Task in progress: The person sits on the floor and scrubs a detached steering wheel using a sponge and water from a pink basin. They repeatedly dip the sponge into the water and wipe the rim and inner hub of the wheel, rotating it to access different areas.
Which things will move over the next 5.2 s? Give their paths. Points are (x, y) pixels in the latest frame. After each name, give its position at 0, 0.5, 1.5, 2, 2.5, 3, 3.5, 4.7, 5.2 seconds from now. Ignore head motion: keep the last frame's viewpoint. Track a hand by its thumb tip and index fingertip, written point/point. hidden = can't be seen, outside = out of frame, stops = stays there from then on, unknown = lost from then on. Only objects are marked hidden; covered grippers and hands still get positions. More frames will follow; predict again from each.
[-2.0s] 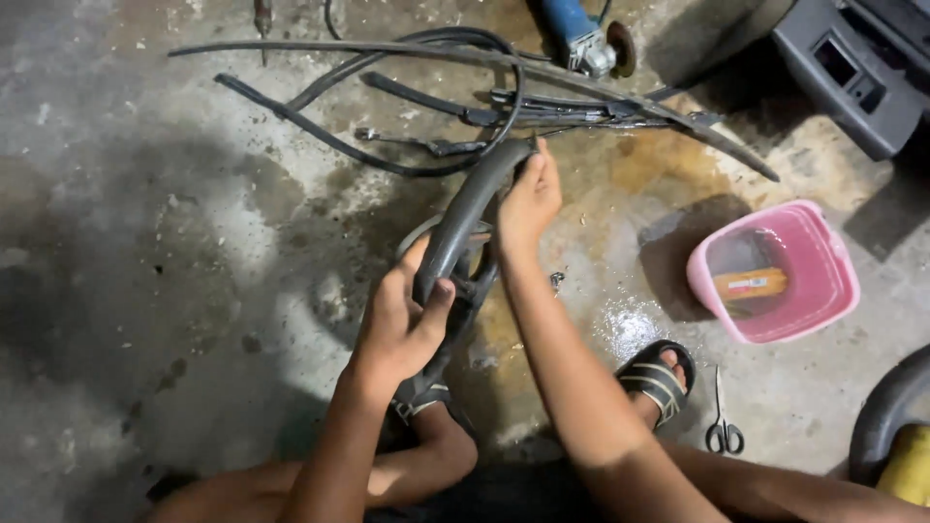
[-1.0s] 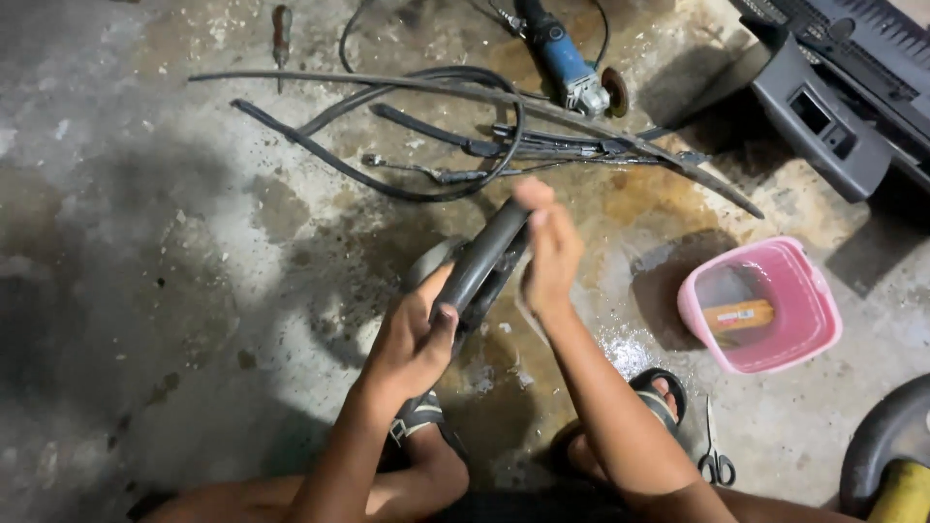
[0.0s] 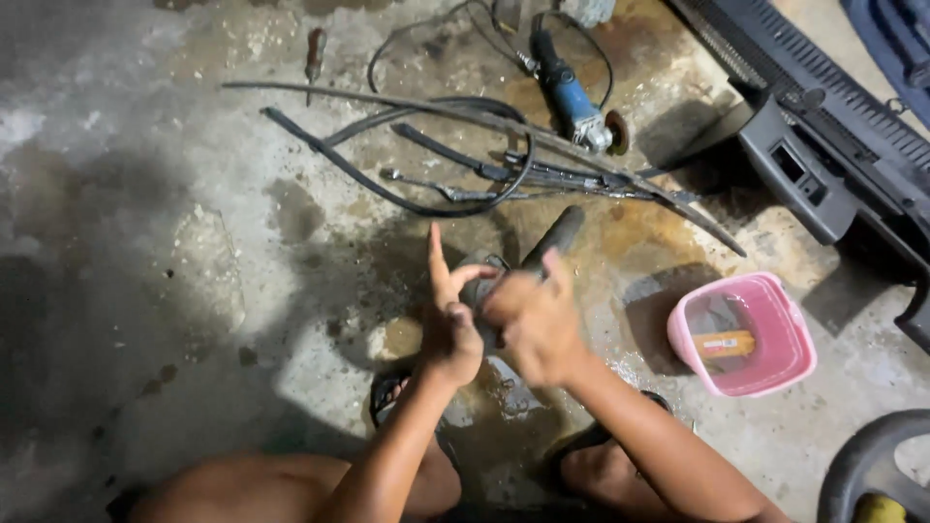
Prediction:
dark gray steering wheel with exposed hub: (509, 295) (504, 287) (490, 308) (512, 313) (522, 293) (518, 293) (517, 302) (520, 313) (528, 310)
yellow and gray-green sponge: hidden hidden hidden hidden (484, 267) (566, 209) (596, 213) hidden (617, 225)
left hand: (458, 319)/(437, 230) (462, 319)/(446, 221) (514, 328)/(489, 282) (524, 331)/(509, 290) (485, 315)/(481, 295) (480, 318)/(478, 295) (491, 334)/(481, 294) (495, 341)/(495, 311) (492, 334)/(488, 302)
right hand: (542, 296)/(555, 244) (530, 295)/(505, 273) (573, 251)/(559, 244) (619, 234)/(605, 234) (532, 273)/(514, 243) (555, 258)/(564, 214) (584, 218)/(591, 214) (593, 267)/(565, 236) (603, 255)/(609, 222)

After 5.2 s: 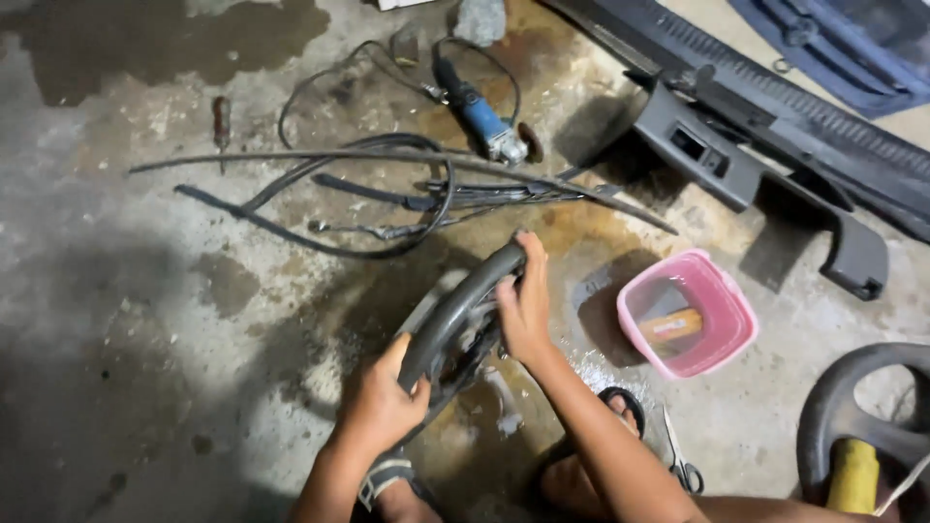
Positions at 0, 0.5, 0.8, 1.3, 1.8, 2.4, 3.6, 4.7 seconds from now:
dark gray steering wheel with exposed hub: (455, 337) (453, 332) (439, 336) (425, 337) (405, 337) (432, 329) (394, 303) (424, 310)
yellow and gray-green sponge: (519, 237) (565, 241) (558, 273) (540, 312) (669, 271) (658, 305) (488, 279) (543, 335)
left hand: (421, 372)/(414, 338) (439, 361)/(415, 336) (411, 333)/(390, 308) (403, 329)/(386, 293) (361, 321)/(346, 296) (393, 314)/(394, 284) (315, 285)/(309, 273) (366, 287)/(353, 255)
right hand: (509, 270)/(513, 234) (575, 243)/(578, 232) (568, 259)/(575, 247) (540, 285)/(533, 284) (649, 279)/(658, 276) (658, 310)/(663, 303) (485, 283)/(485, 277) (530, 329)/(545, 342)

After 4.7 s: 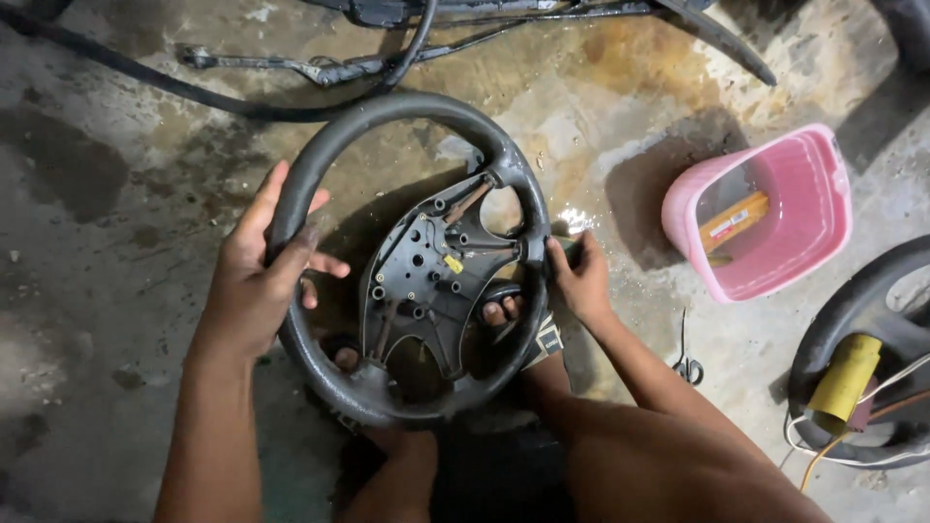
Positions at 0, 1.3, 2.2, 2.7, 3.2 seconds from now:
dark gray steering wheel with exposed hub: (417, 261) (437, 290) (443, 292) (451, 280) (454, 281)
yellow and gray-green sponge: (568, 250) (572, 258) (569, 282) (580, 262) (584, 303)
left hand: (313, 233)/(279, 163) (337, 244)/(320, 189) (341, 240)/(327, 184) (352, 238)/(342, 178) (352, 236)/(334, 179)
right hand: (551, 242)/(569, 258) (543, 252)/(570, 270) (543, 293)/(565, 298) (558, 260)/(573, 270) (561, 301)/(582, 300)

